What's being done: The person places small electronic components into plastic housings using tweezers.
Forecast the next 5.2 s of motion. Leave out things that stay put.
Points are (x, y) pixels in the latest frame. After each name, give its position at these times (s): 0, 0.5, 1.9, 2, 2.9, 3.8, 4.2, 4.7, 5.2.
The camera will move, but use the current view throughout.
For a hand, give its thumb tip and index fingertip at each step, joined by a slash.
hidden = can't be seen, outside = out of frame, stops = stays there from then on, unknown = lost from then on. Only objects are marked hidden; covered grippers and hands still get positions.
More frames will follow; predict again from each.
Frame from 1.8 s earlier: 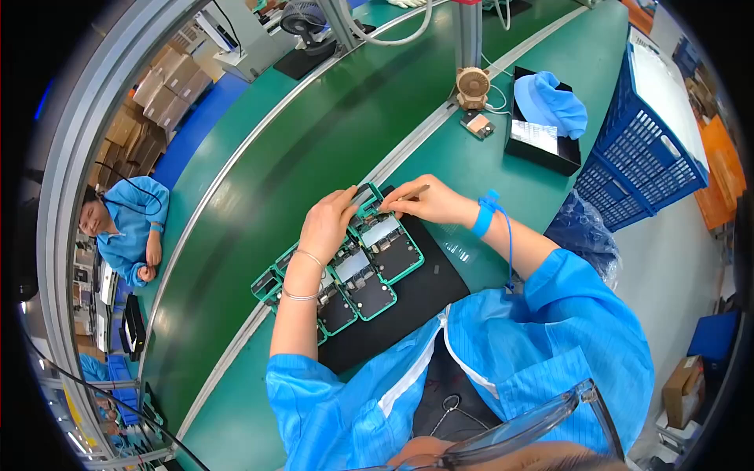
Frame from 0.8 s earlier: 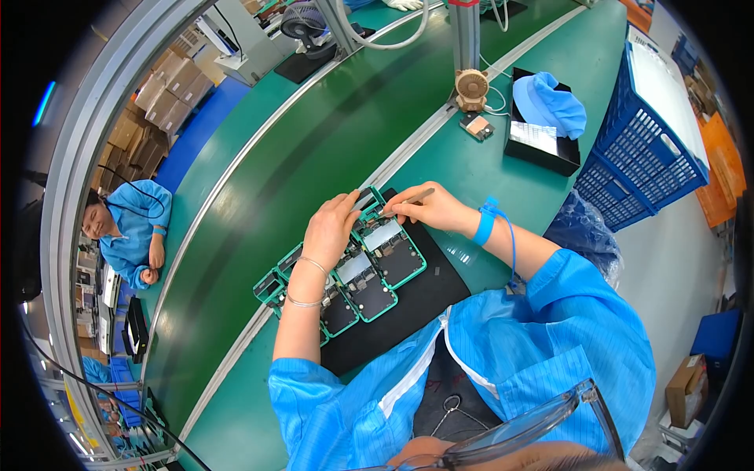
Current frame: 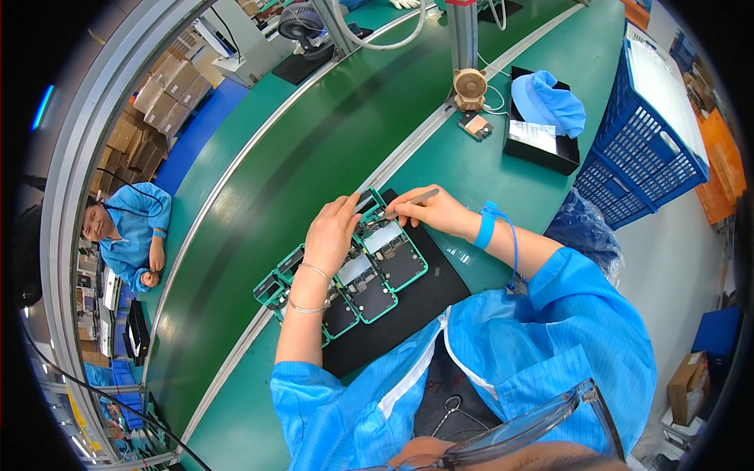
metal tweezers: (413, 201) (399, 219) (409, 204) (410, 208) (405, 222) stops
right hand: (396, 207)/(388, 211) (400, 228)/(389, 227) (393, 209)/(386, 212) (396, 212)/(386, 214) (402, 230)/(392, 223) stops

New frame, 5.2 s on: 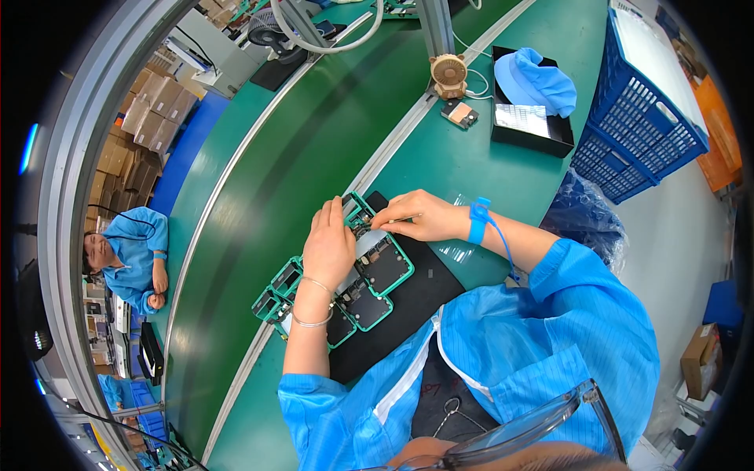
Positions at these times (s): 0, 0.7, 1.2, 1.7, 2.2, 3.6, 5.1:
metal tweezers: (386, 221) (387, 225) (393, 218) (395, 213) (396, 204) (383, 213) (417, 212)
right hand: (385, 231)/(374, 227) (385, 234)/(375, 230) (385, 228)/(372, 226) (383, 224)/(372, 224) (382, 214)/(372, 218) (379, 223)/(367, 224) (402, 226)/(391, 224)

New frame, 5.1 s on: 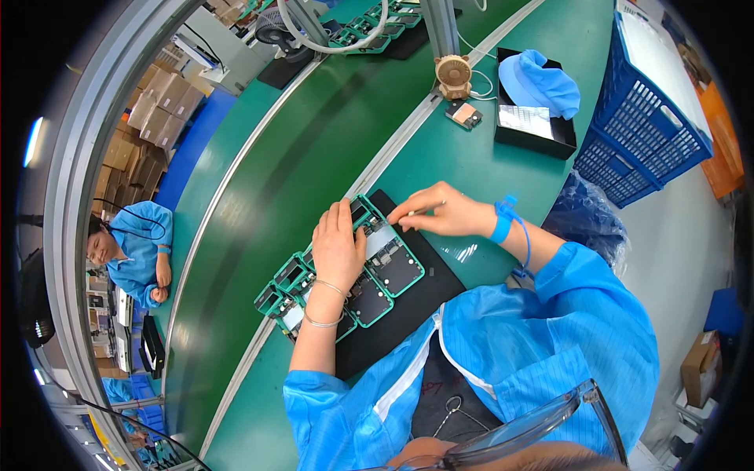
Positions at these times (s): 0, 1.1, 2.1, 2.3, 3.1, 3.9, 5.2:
metal tweezers: (419, 211) (383, 233) (413, 216) (441, 203) (481, 177) (481, 184) (483, 173)
black tray with four green housings: (360, 285) (360, 285) (360, 285) (357, 284) (249, 228) (173, 307) (173, 307)
black tray with four green housings: (383, 32) (383, 32) (383, 32) (383, 32) (383, 32) (383, 32) (306, 237)
left hand: (359, 230)/(344, 200) (358, 229)/(344, 199) (341, 228)/(331, 201) (382, 301)/(383, 287) (275, 250)/(274, 235) (327, 104)/(331, 110) (298, 300)/(293, 292)
right hand: (405, 224)/(393, 222) (384, 244)/(377, 238) (401, 225)/(389, 225) (431, 210)/(418, 207) (475, 181)/(466, 176) (473, 188)/(463, 185) (477, 176)/(468, 174)

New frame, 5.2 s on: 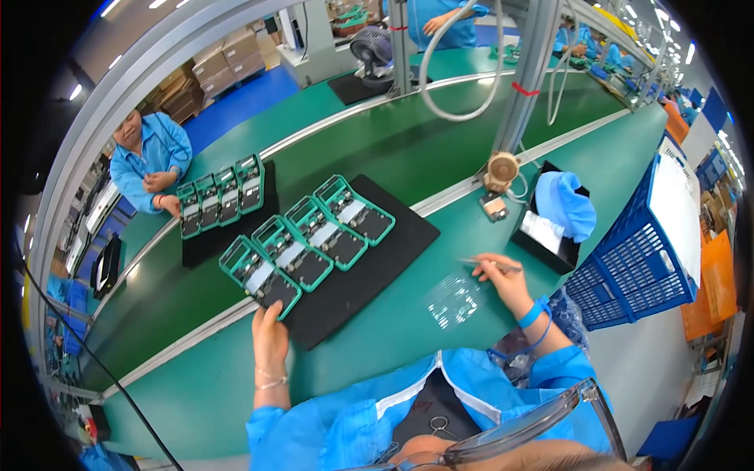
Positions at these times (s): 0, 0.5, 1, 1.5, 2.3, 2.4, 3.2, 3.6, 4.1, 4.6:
metal tweezers: (489, 264) (397, 294) (442, 306) (483, 309) (460, 313) (453, 308) (361, 286) (361, 285) (463, 303) (471, 324)
black tray with four green housings: (330, 257) (304, 306) (320, 309) (326, 312) stops
left hand: (277, 304)/(274, 295) (244, 326)/(234, 318) (247, 321)/(231, 305) (441, 358)/(454, 324) (433, 361)/(449, 333) (433, 361)/(449, 335) (363, 314)/(357, 293) (363, 313)/(356, 294) (385, 325)/(383, 305) (440, 358)/(453, 331)
right hand: (483, 264)/(476, 259) (395, 294)/(383, 286) (438, 310)/(430, 303) (486, 319)/(478, 309) (470, 333)/(461, 323) (466, 329)/(457, 319) (385, 303)/(369, 295) (385, 304)/(371, 297) (470, 319)/(463, 311) (482, 341)/(474, 330)

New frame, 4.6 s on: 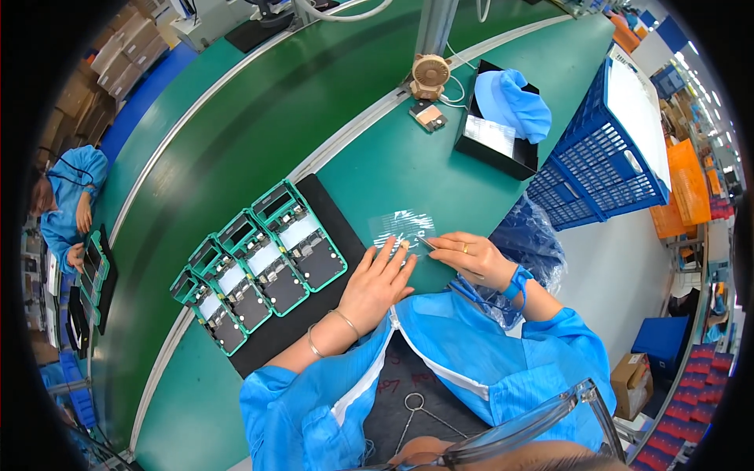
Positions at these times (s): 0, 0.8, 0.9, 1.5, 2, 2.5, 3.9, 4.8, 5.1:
metal tweezers: (431, 246) (278, 259) (272, 262) (270, 261) (330, 222) (434, 248) (238, 284) (280, 247) (417, 228)
left hand: (407, 290)/(414, 258) (273, 285)/(265, 272) (274, 286)/(265, 272) (276, 287)/(266, 272) (271, 293)/(266, 274) (407, 291)/(419, 263) (244, 303)/(235, 291) (247, 302)/(241, 288) (307, 295)/(304, 278)
right hand: (448, 261)/(437, 252) (311, 272)/(289, 268) (304, 273)/(281, 271) (307, 277)/(278, 273) (361, 242)/(340, 234) (446, 263)/(439, 254) (267, 295)/(248, 292) (310, 260)/(287, 256) (429, 245)/(420, 237)

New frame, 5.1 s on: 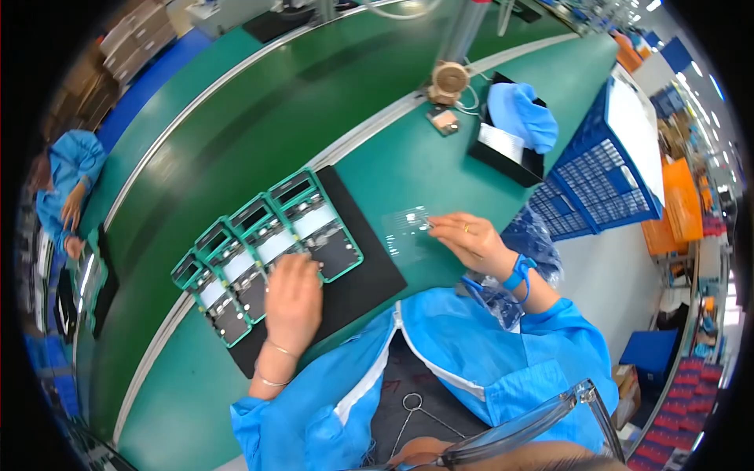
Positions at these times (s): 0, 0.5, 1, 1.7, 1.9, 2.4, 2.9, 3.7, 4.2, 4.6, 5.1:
metal tweezers: (431, 225) (437, 237) (383, 234) (218, 293) (217, 294) (216, 294) (290, 227) (460, 196) (441, 177) (442, 172) (451, 166)
black tray with four green housings: (286, 266) (286, 266) (286, 266) (286, 266) (286, 266) (286, 266) (283, 277) (238, 230) (181, 189) (175, 242) (175, 242)
left hand: (316, 285)/(315, 267) (419, 287)/(428, 257) (388, 299)/(397, 277) (224, 310)/(217, 299) (225, 312)/(218, 301) (225, 311)/(217, 298) (225, 315)/(219, 300) (256, 223)/(251, 200) (199, 182)/(191, 170) (305, 172)/(306, 160) (280, 169)/(283, 161)
right hand: (441, 242)/(434, 233) (451, 256)/(444, 246) (415, 258)/(396, 249) (248, 303)/(229, 302) (243, 304)/(226, 300) (240, 305)/(228, 300) (316, 237)/(294, 237) (450, 198)/(443, 190) (433, 178)/(425, 172) (433, 172)/(425, 165) (443, 163)/(434, 155)

